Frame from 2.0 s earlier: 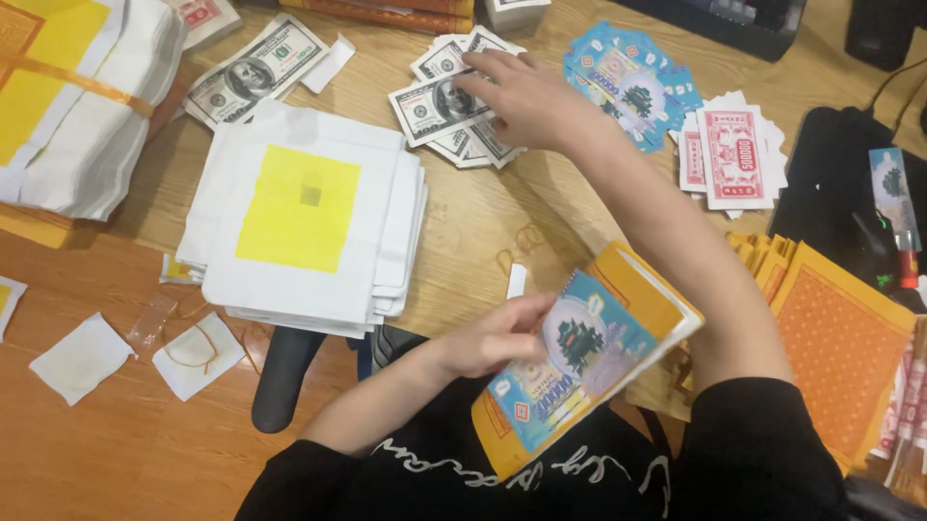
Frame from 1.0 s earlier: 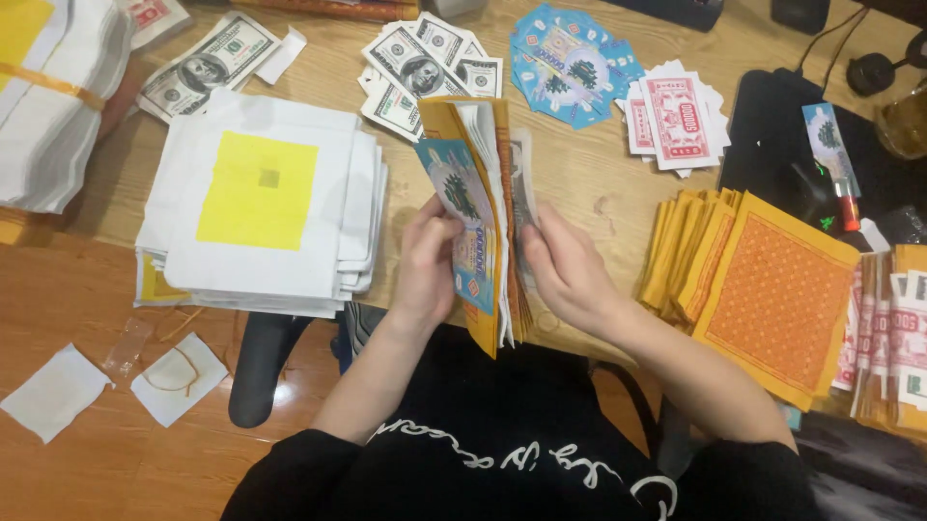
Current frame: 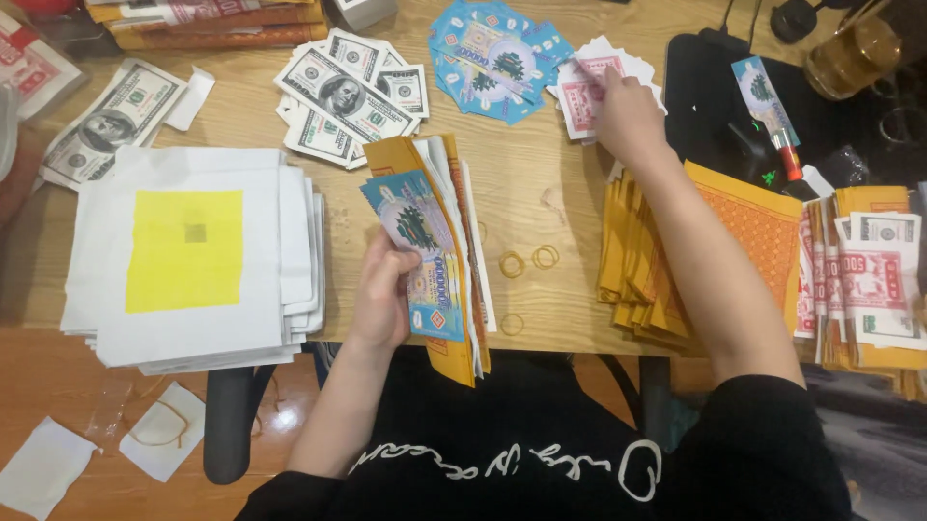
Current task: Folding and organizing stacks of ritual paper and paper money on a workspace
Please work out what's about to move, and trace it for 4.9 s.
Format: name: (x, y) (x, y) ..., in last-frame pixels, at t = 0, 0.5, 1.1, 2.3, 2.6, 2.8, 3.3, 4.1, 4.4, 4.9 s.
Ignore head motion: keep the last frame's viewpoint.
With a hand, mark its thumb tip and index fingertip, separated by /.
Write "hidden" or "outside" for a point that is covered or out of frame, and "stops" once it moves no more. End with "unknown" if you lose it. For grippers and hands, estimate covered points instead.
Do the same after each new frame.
folded orange paper bundle with blue note: (427, 258) (473, 235) (491, 273) (516, 276) (379, 243) (388, 253) (427, 273) (437, 275) (472, 296) (464, 374)
red and white ritual note: (601, 90) (533, 240) (538, 276) (520, 306) (406, 262) (414, 273) (440, 291) (450, 291) (475, 306) (460, 416)
thin yellow rubber band: (511, 265) (511, 265) (511, 265) (511, 265) (511, 265) (511, 265) (511, 267) (528, 262) (518, 284) (521, 390)
left hand: (413, 258)/(417, 233) (449, 242)/(449, 205) (470, 250)/(479, 223) (497, 299)/(498, 249) (376, 251)/(380, 204) (378, 256)/(388, 212) (410, 271)/(419, 243) (425, 265)/(441, 247) (456, 275)/(478, 258) (463, 358)/(487, 346)
right hand: (616, 106)/(608, 73) (560, 270)/(516, 241) (544, 323)/(503, 300) (523, 299)/(526, 245) (535, 253)/(529, 237) (506, 271)/(502, 246) (515, 259)/(520, 251) (531, 256)/(537, 231) (519, 277)/(526, 246) (560, 364)/(548, 341)

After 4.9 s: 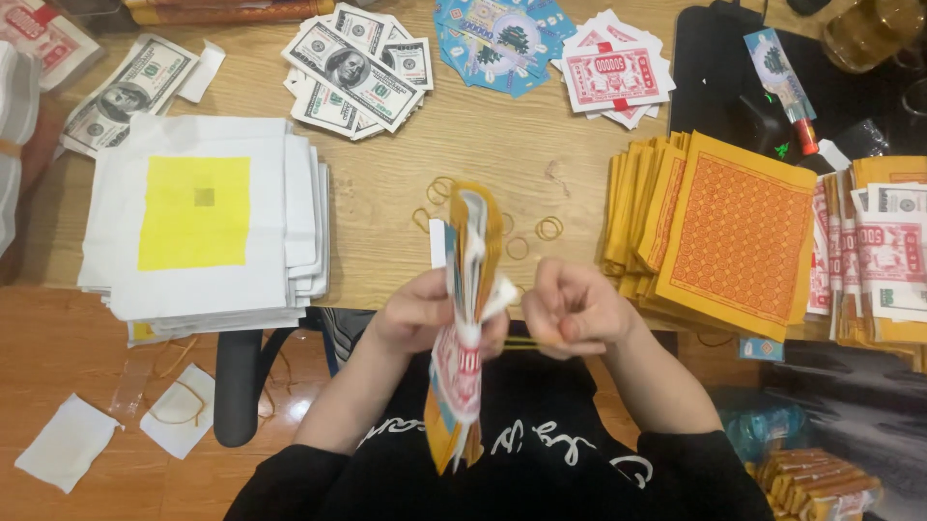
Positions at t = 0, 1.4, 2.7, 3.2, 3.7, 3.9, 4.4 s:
folded orange paper bundle with blue note: (463, 326) (520, 227) (538, 246) (574, 202) (541, 188) (535, 188) (529, 218)
red and white ritual note: (459, 369) (520, 258) (555, 223) (548, 231) (528, 213) (524, 214) (528, 231)
thin yellow rubber band: (520, 343) hidden hidden (545, 234) (524, 219) (520, 219) (524, 233)
left hand: (462, 311)/(486, 300) (500, 247)/(472, 195) (434, 259)/(466, 243) (475, 226)/(478, 181) (484, 218)/(472, 163) (474, 221)/(465, 189) (489, 237)/(478, 178)
right hand: (560, 322)/(550, 301) (525, 240)/(544, 204) (561, 255)/(575, 247) (592, 201)/(611, 192) (571, 200)/(549, 202) (542, 226)/(534, 229) (523, 235)/(535, 245)

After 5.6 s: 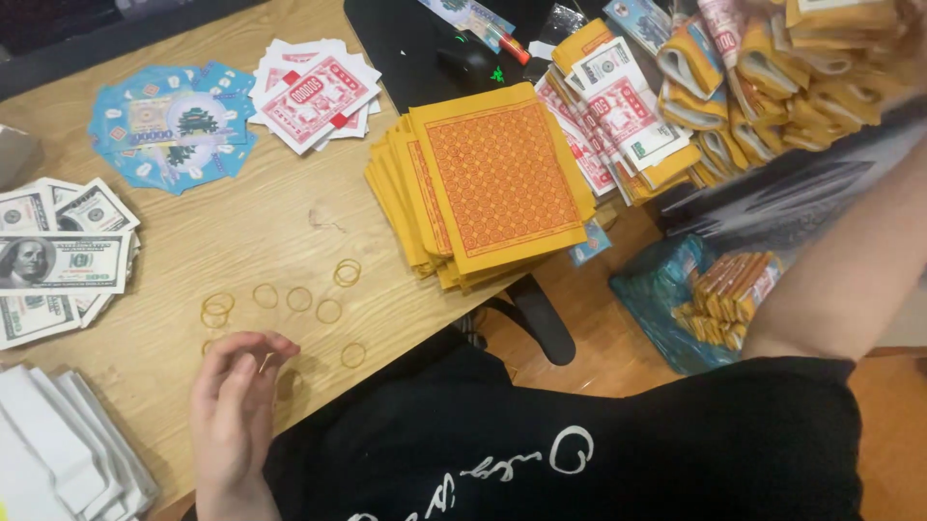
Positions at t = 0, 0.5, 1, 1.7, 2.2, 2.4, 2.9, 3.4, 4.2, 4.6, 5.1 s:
white ritual paper with yellow square: (29, 456) (29, 456) (29, 456) (29, 456) outside outside (338, 280) (347, 264) (353, 275) (364, 284) (377, 309)
orange patterned ritual paper: (501, 177) (501, 177) (501, 177) (509, 156) (536, 150) (531, 156) (363, 203) (323, 276) (397, 228) (293, 206) (323, 304)
left hand: (250, 360)/(261, 343) (201, 380)/(215, 366) outside outside outside outside (219, 314)/(177, 266) (215, 293)/(227, 289) (229, 294)/(170, 269) (249, 315)/(239, 301) (281, 360)/(258, 334)

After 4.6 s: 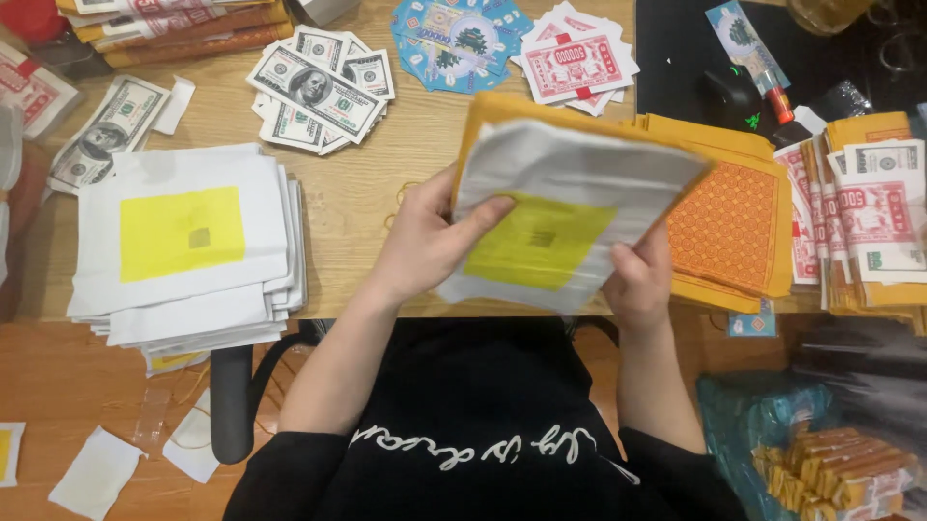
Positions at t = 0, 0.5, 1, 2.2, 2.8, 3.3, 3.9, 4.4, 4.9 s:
white ritual paper with yellow square: (539, 240) (548, 269) (569, 218) (548, 289) (527, 153) hidden hidden hidden hidden
orange patterned ritual paper: (572, 137) (569, 227) (565, 143) (524, 268) (505, 249) (267, 204) (220, 203) (387, 231) (407, 231)
imitation hundred-dollar note: (316, 90) (316, 90) (316, 90) (316, 90) (316, 90) (316, 90) (316, 83) (367, 244) (402, 236)
left hand: (505, 203)/(504, 189) (516, 251)/(517, 219) (472, 245)/(482, 237) (503, 251)/(538, 254) (491, 240)/(494, 210) (243, 211)/(232, 183) (176, 204)/(172, 188) (374, 216)/(374, 186) (373, 213)/(382, 181)
right hand: (617, 245)/(637, 181) (637, 246)/(577, 219) (671, 214)/(661, 182) (580, 142)/(542, 120) (508, 222)/(529, 162) (383, 96)/(368, 85) (334, 86)/(299, 64) (375, 243)/(367, 233) (414, 237)/(401, 243)

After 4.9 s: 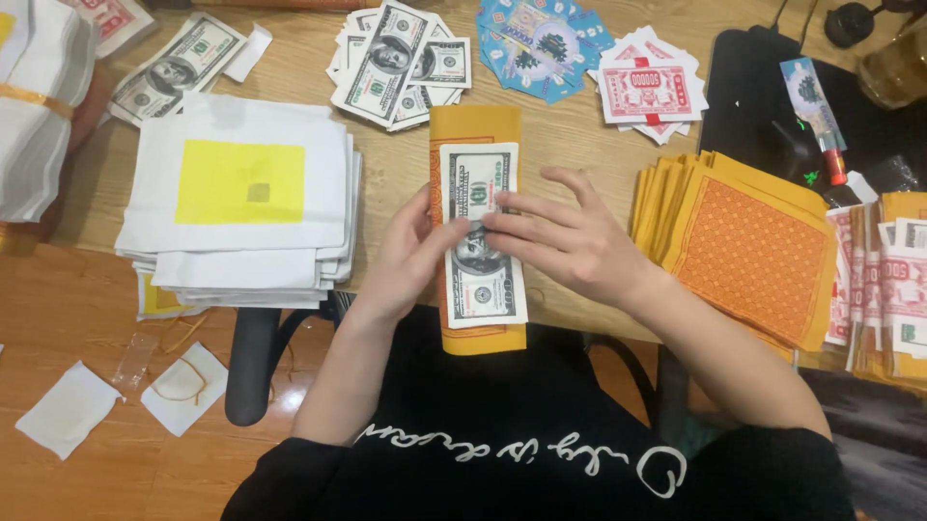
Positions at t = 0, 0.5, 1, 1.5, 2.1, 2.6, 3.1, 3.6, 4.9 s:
orange patterned ritual paper: (478, 229) (455, 208) (459, 210) (448, 207) (448, 210) (469, 224) (473, 225) (499, 218) (559, 230)
imitation hundred-dollar note: (482, 234) (456, 215) (459, 216) (447, 213) (447, 224) (464, 233) (465, 231) (490, 223) (545, 244)
blue ritual banknote: (540, 38) (532, 40) (518, 27) (528, 4) (493, 184) (515, 215) (514, 219) (545, 210) (628, 186)
red ritual note with red band: (646, 91) (646, 91) (646, 91) (646, 91) (646, 91) (646, 91) (651, 95) (674, 93) (589, 270)
left hand: (455, 206)/(466, 175) (447, 201)/(449, 167) (451, 201)/(453, 170) (437, 199)/(438, 165) (434, 209)/(435, 174) (456, 217)/(456, 177) (461, 217)/(464, 184) (481, 214)/(480, 175) (543, 240)/(541, 189)
right hand: (504, 239)/(488, 242) (546, 50)/(537, 35) (550, 45)/(542, 12) (560, 18)/(570, 29) (498, 206)/(506, 236) (560, 182)/(541, 158) (667, 129)/(653, 83) (659, 129)/(651, 104) (549, 308)/(623, 214)

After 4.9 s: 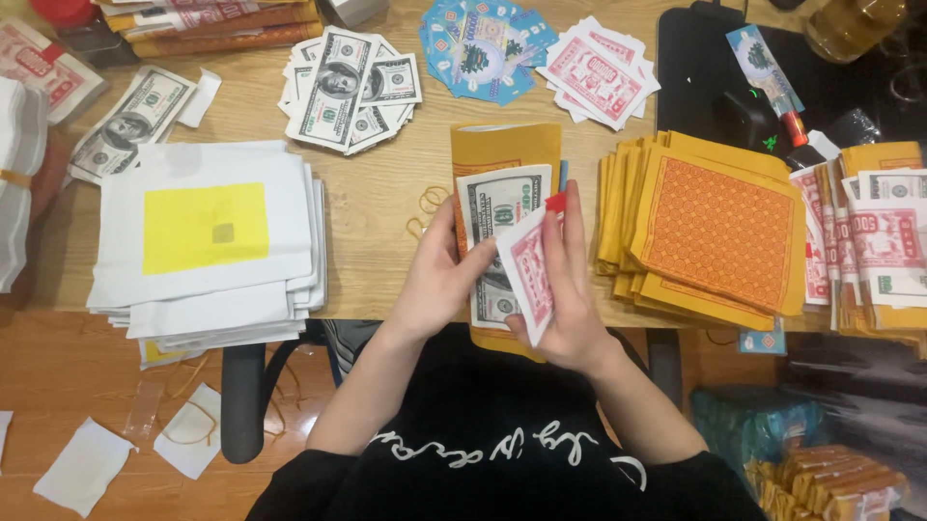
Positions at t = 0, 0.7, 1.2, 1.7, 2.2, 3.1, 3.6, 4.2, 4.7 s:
orange patterned ritual paper: (505, 232) (510, 259) (522, 234) (517, 254) (497, 250) (370, 245) (458, 268) stops
imitation hundred-dollar note: (500, 246) (508, 271) (522, 245) (518, 264) (497, 262) (363, 259) (451, 273) stops
blue ritual banknote: (562, 179) (568, 231) hidden hidden hidden hidden hidden hidden hidden
red ritual note with red band: (533, 268) (612, 273) (536, 279) (521, 281) (508, 271) (395, 259) (470, 280) (471, 282) (473, 274)
thin yellow rubber band: hidden hidden hidden hidden hidden (482, 216) (490, 224) (502, 236) (499, 231)
left hand: (496, 242)/(489, 193) (495, 255)/(489, 204) (511, 265)/(498, 219) (502, 253)/(492, 224) (476, 250)/(466, 222) (344, 228)/(362, 191) (437, 240)/(458, 223) (436, 241)/(453, 219) (432, 238)/(450, 216)
right hand: (503, 310)/(557, 208) (629, 207)/(561, 171) (571, 236)/(549, 212) (542, 246)/(524, 230) (544, 231)/(528, 209) (472, 207)/(478, 202) (483, 236)/(479, 221) (492, 236)/(486, 225) (498, 234)/(495, 227)

